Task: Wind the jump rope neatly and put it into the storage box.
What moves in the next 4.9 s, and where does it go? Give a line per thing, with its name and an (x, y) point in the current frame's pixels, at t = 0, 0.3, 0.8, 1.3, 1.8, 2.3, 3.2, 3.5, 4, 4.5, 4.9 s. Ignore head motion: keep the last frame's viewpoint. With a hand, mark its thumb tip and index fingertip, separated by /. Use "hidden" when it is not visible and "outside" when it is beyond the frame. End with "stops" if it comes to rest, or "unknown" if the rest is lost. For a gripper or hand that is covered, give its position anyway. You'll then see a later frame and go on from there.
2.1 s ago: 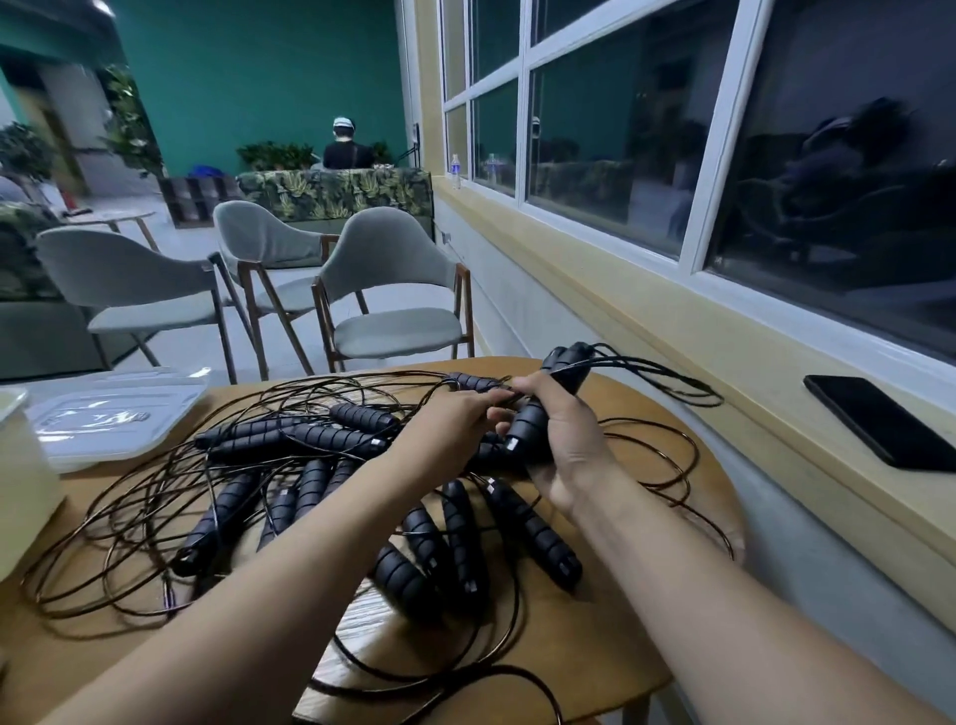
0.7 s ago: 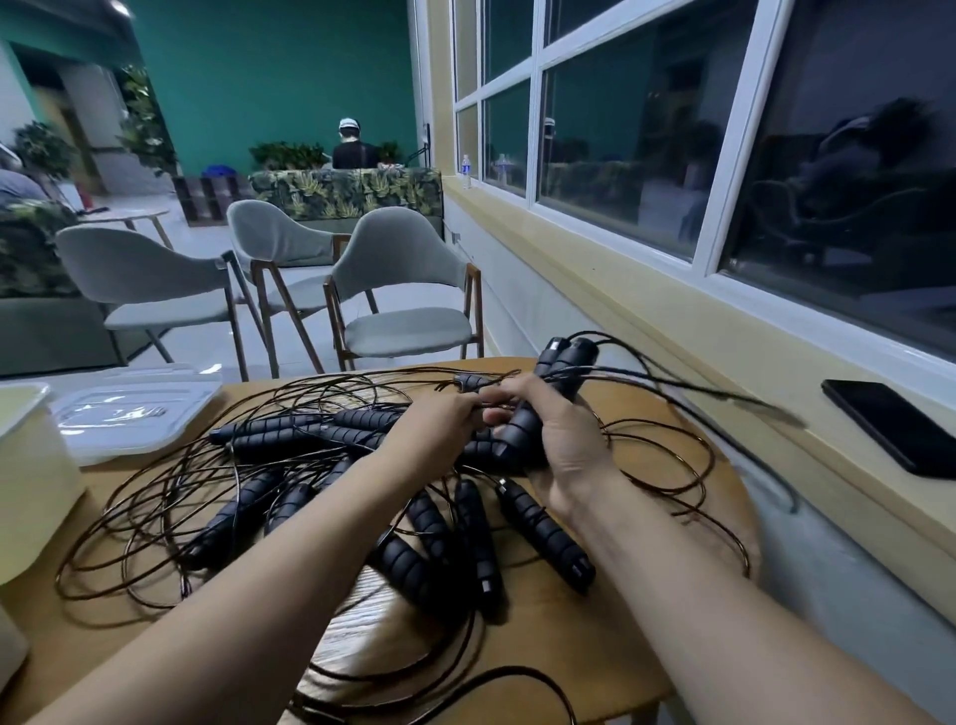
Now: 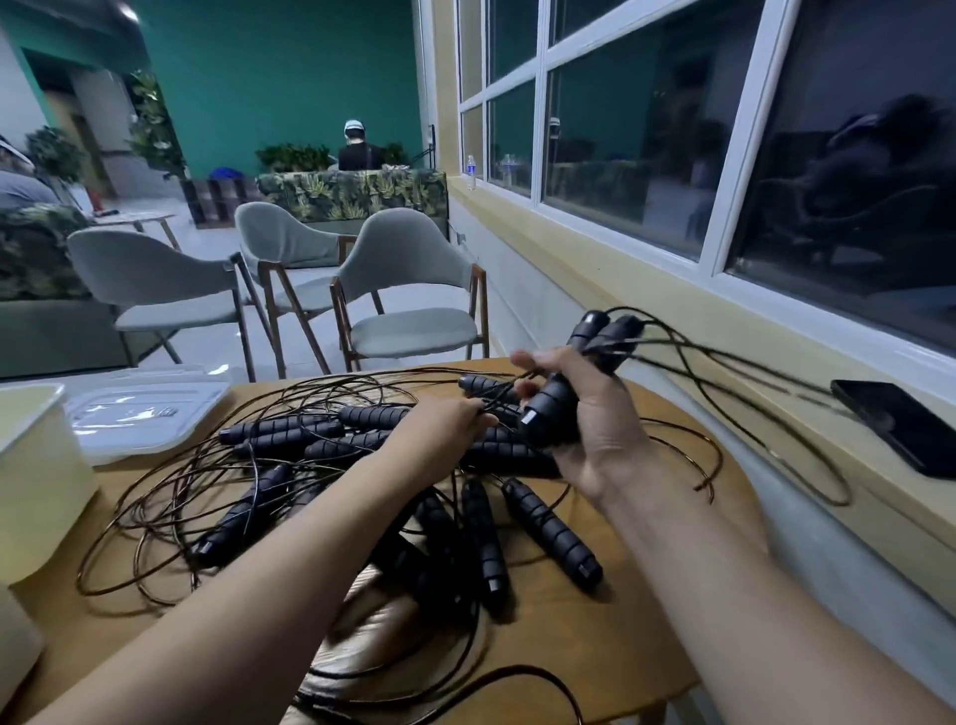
black jump rope with foam handles: (578, 374) (537, 399) (568, 371) (558, 371) (519, 403) (599, 356) (526, 399) (570, 376) (515, 387) (484, 434) (446, 473)
left hand: (489, 414)/(471, 426) (473, 423)/(469, 425) (483, 417)/(473, 422) (470, 425)/(457, 436) (477, 430)/(486, 415) (475, 419)/(454, 449) (464, 427)/(453, 448) (459, 421)/(431, 455) (449, 417)/(430, 442) (367, 364)/(343, 387) (373, 385)/(341, 339)
right hand: (529, 360)/(519, 361) (494, 385)/(503, 391) (520, 354)/(508, 362) (515, 354)/(528, 367) (482, 392)/(485, 401) (553, 339)/(557, 346) (491, 370)/(502, 380) (531, 356)/(531, 364) (478, 359)/(489, 370) (440, 414)/(448, 427) (416, 489)/(390, 508)

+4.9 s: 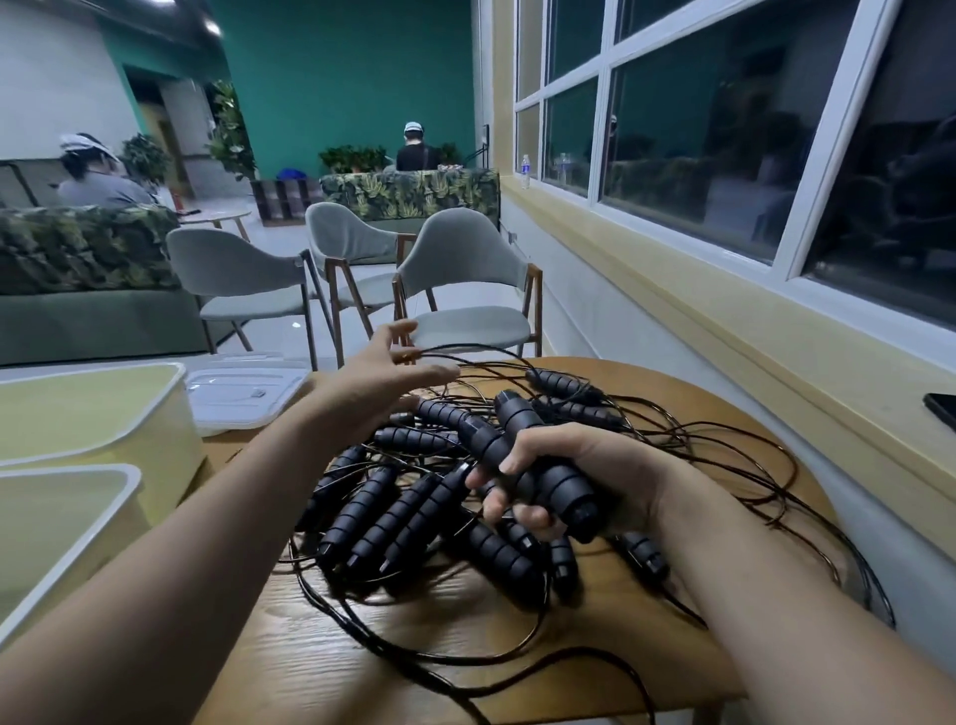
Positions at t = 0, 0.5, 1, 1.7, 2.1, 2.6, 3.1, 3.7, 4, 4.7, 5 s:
black jump rope with foam handles: (526, 460) (549, 475) (548, 507) (515, 454) (503, 424) (513, 420) (600, 378) (529, 551) (534, 517) (579, 394) (563, 430)
left hand: (459, 376)/(425, 333) (446, 367)/(472, 364) (469, 372)/(468, 444) (449, 374)/(467, 433) (476, 424)/(468, 459) (473, 461)/(501, 470) (533, 445)/(504, 490) (524, 513)/(478, 480) (512, 442)/(491, 484) (530, 454)/(522, 493) (528, 459)/(511, 484)
right hand: (505, 472)/(477, 489) (531, 498)/(479, 512) (531, 530)/(456, 523) (529, 410)/(455, 448) (517, 400)/(489, 435) (482, 475)/(479, 456) (569, 405)/(578, 365) (521, 583)/(528, 581) (540, 560)/(523, 540) (584, 371)/(565, 347) (554, 429)/(544, 371)

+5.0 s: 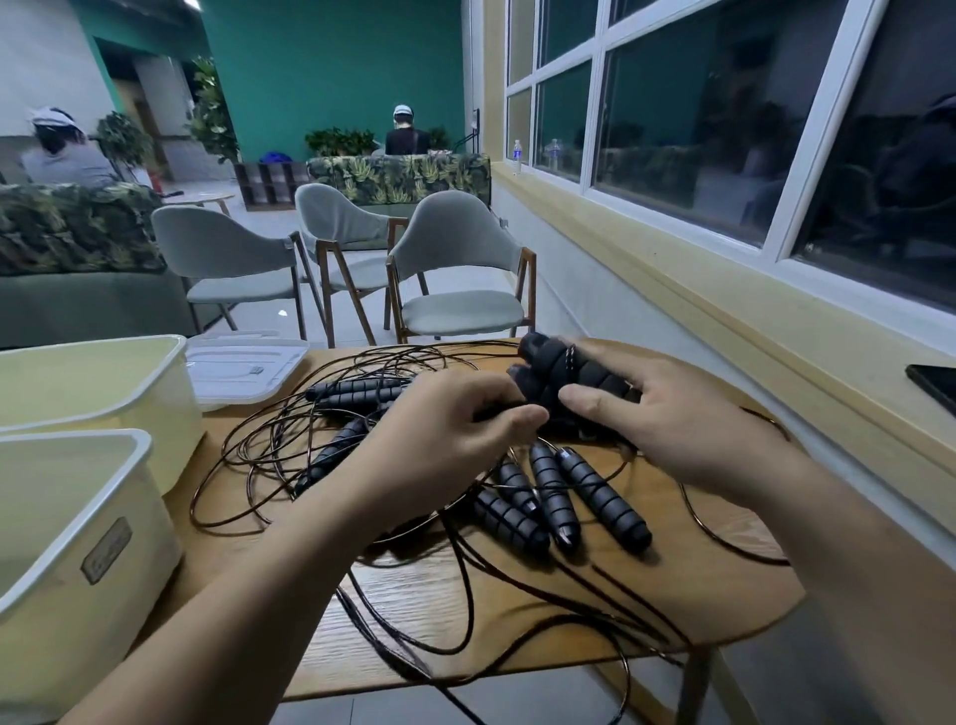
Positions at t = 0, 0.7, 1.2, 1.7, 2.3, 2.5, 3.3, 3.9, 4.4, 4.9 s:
black jump rope with foam handles: (575, 386) (564, 486) (568, 387) (578, 358) (558, 452) (575, 503) (573, 376) (557, 344) (570, 372) (573, 494)
left hand: (543, 412)/(525, 437) (527, 380)/(487, 432) (520, 380)/(501, 436) (552, 426)/(537, 456) (538, 425)/(494, 436) (546, 459)/(476, 439) (516, 388)/(511, 434) (546, 409)/(535, 445) (539, 431)/(509, 453) (558, 480)/(499, 449)
right hand: (566, 385)/(554, 331) (565, 461)/(537, 498) (605, 348)/(540, 390) (613, 331)/(588, 309) (555, 421)/(522, 392) (571, 462)/(526, 449) (606, 343)/(550, 383) (593, 327)/(583, 301) (577, 370)/(564, 310) (576, 503)/(521, 443)

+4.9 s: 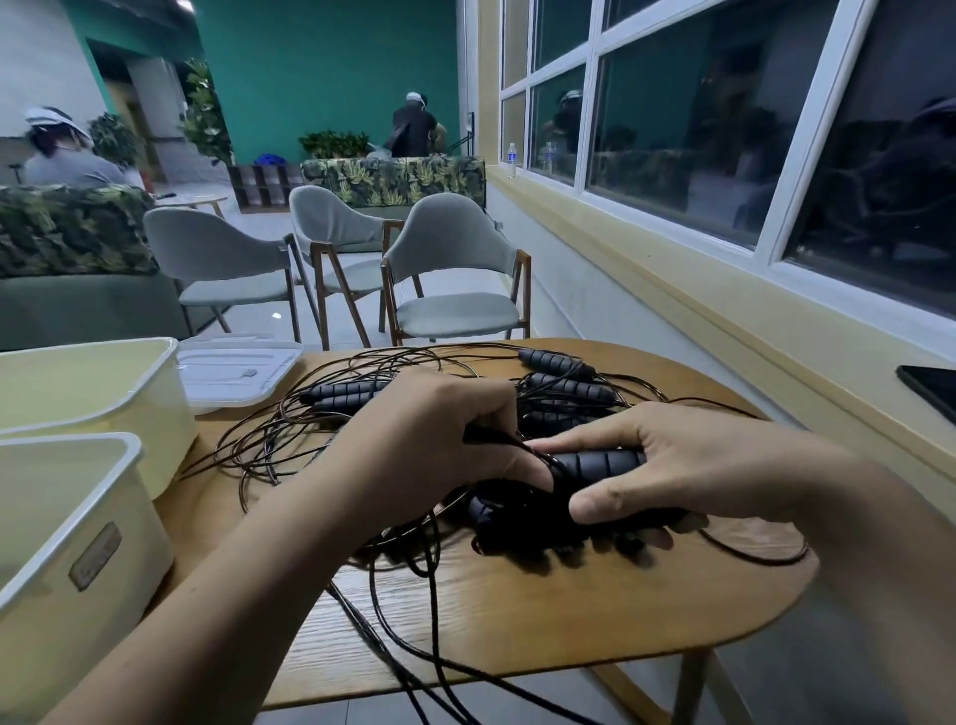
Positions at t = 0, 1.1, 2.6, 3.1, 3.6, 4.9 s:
black jump rope with foam handles: (568, 496) (580, 366) (564, 518) (614, 481) (583, 352) (597, 522)
left hand: (553, 482)/(493, 451) (557, 414)/(550, 448) (575, 500)/(517, 464) (566, 400)/(526, 423) (565, 424)/(544, 437) (571, 450)/(528, 443)
right hand: (570, 505)/(515, 444) (629, 352)/(563, 370) (576, 535)/(526, 498) (686, 493)/(561, 481) (603, 350)/(574, 320) (637, 547)/(546, 488)

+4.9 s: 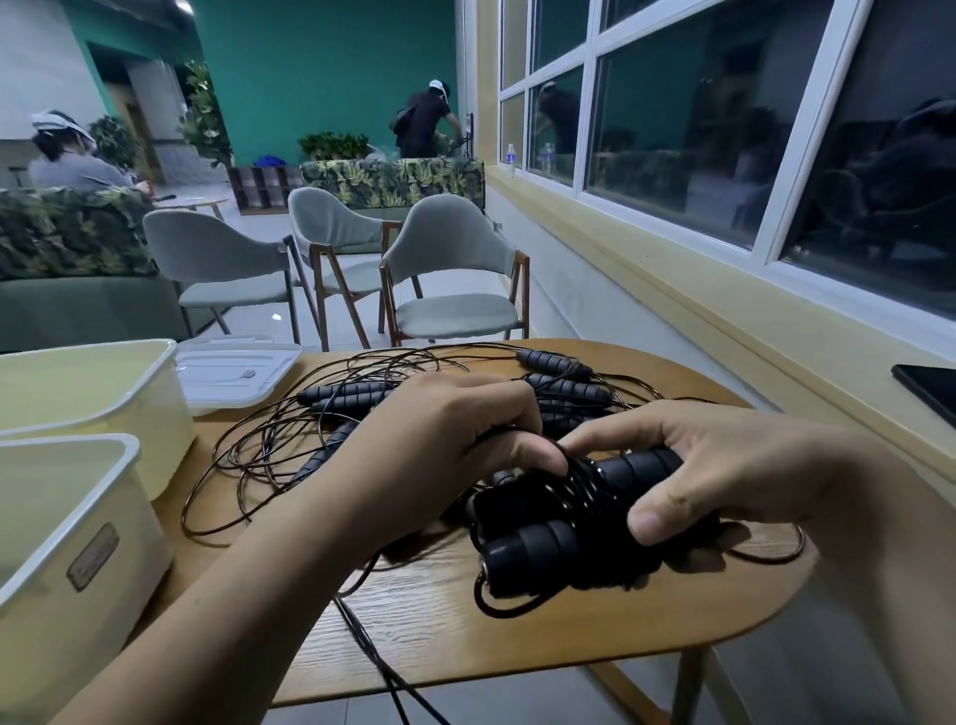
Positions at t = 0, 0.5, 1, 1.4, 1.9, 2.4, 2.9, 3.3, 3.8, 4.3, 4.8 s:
black jump rope with foam handles: (590, 520) (601, 469) (587, 371) (550, 353) (514, 362) (367, 372) outside outside outside outside outside
left hand: (564, 448)/(522, 442) (525, 422)/(524, 398) (534, 429)/(532, 455) (546, 402)/(549, 437) (501, 403)/(507, 401) (410, 340)/(416, 379) (6, 366)/(36, 407) outside (37, 565)/outside (29, 551)/outside (17, 442)/outside
right hand: (629, 544)/(540, 486) (730, 532)/(592, 449) (669, 451)/(557, 362) (561, 395)/(550, 318) (505, 417)/(540, 299) (381, 451)/(413, 314) outside/(13, 350) outside/(35, 494) (13, 525)/(25, 528) (19, 523)/(31, 528) (83, 497)/(69, 455)

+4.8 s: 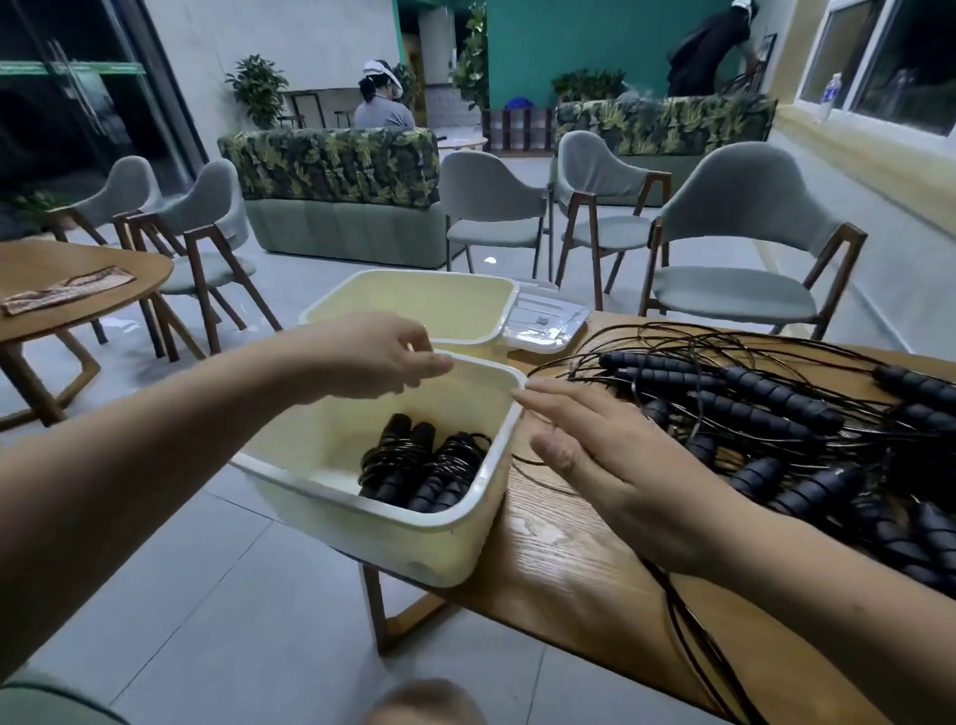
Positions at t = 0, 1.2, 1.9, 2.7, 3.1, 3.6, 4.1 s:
black jump rope with foam handles: (766, 408) (766, 408) (766, 408) (739, 399) (809, 348) outside outside
left hand: (455, 358)/(432, 373) (946, 512)/(926, 511) (727, 375)/(729, 382) (704, 386)/(708, 396) (710, 369)/(717, 380) outside outside
right hand: (539, 433)/(509, 385) outside (920, 417)/(908, 410) (743, 439)/(753, 418) (805, 388)/(829, 362) outside outside

